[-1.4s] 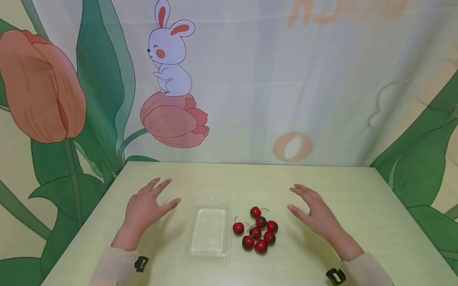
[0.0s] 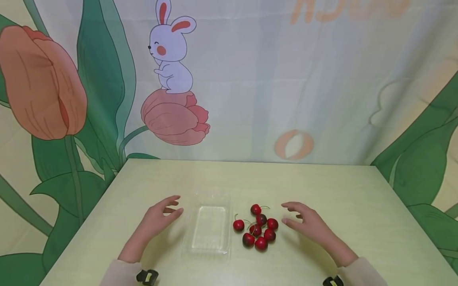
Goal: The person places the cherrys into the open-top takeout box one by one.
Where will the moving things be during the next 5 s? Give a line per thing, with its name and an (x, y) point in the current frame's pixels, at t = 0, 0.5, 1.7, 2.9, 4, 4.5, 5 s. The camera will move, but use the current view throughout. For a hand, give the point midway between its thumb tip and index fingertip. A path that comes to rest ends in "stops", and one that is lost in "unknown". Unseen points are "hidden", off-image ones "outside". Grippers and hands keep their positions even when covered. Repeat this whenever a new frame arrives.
red cherry: (273, 224) (273, 224) (273, 224) (272, 223) (274, 218) (273, 208) (264, 201)
left hand: (185, 199) (189, 204) (192, 212) stops
right hand: (278, 206) (274, 212) (267, 216) (267, 217) (269, 213) (267, 205) (260, 198)

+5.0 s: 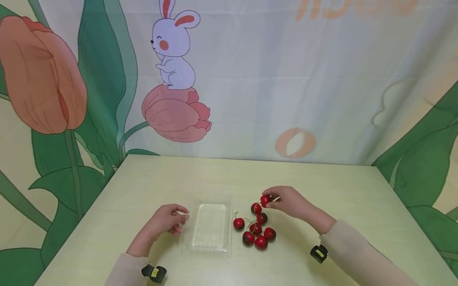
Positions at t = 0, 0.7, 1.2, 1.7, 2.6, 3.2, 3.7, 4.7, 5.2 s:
red cherry: (266, 200) (252, 196) (243, 194) (233, 194) (219, 198) (212, 203) (207, 206) (205, 208) (204, 209)
right hand: (261, 197) (249, 192) (240, 190) (231, 189) (219, 194) (211, 200) (207, 202) stops

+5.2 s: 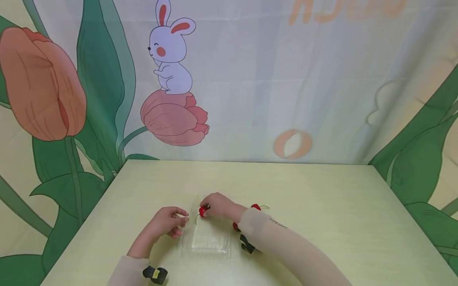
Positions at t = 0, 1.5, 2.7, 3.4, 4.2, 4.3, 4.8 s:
right hand: (205, 207) (211, 194) (253, 197) (263, 216) (264, 228) stops

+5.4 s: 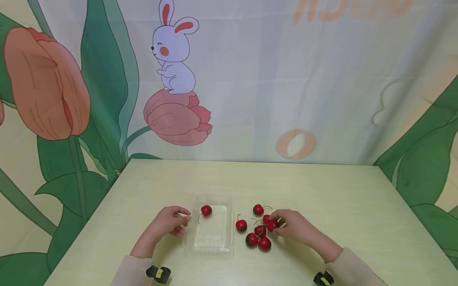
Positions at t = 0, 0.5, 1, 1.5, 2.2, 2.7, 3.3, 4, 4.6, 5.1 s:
red cherry: (272, 226) (269, 220) (265, 215) (259, 210) (248, 211) (239, 211) (224, 215) (214, 218) (209, 224) (208, 223)
right hand: (267, 221) (264, 216) (260, 211) (256, 207) (246, 206) (237, 205) (223, 209) (214, 214) (210, 219) (209, 217)

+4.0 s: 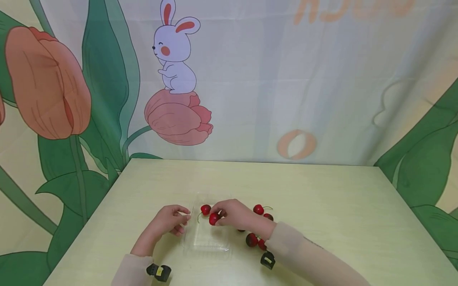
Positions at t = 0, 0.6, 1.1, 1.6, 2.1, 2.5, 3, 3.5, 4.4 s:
right hand: (214, 214) (210, 219) (210, 217) (210, 217) (210, 217) (209, 217) (211, 215) (210, 209) (233, 206)

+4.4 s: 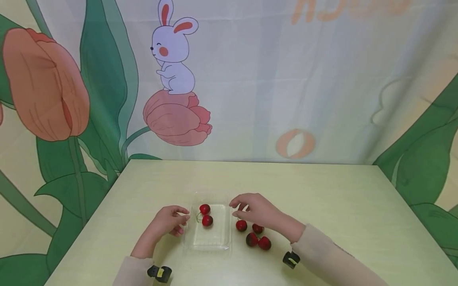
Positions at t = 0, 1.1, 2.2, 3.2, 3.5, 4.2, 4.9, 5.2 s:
red cherry: (265, 243) (265, 243) (265, 243) (265, 243) (265, 242) (266, 235) (267, 222) (266, 217)
right hand: (232, 206) (256, 219) (261, 236) (260, 238) (261, 237) (261, 231) (261, 218) (261, 213)

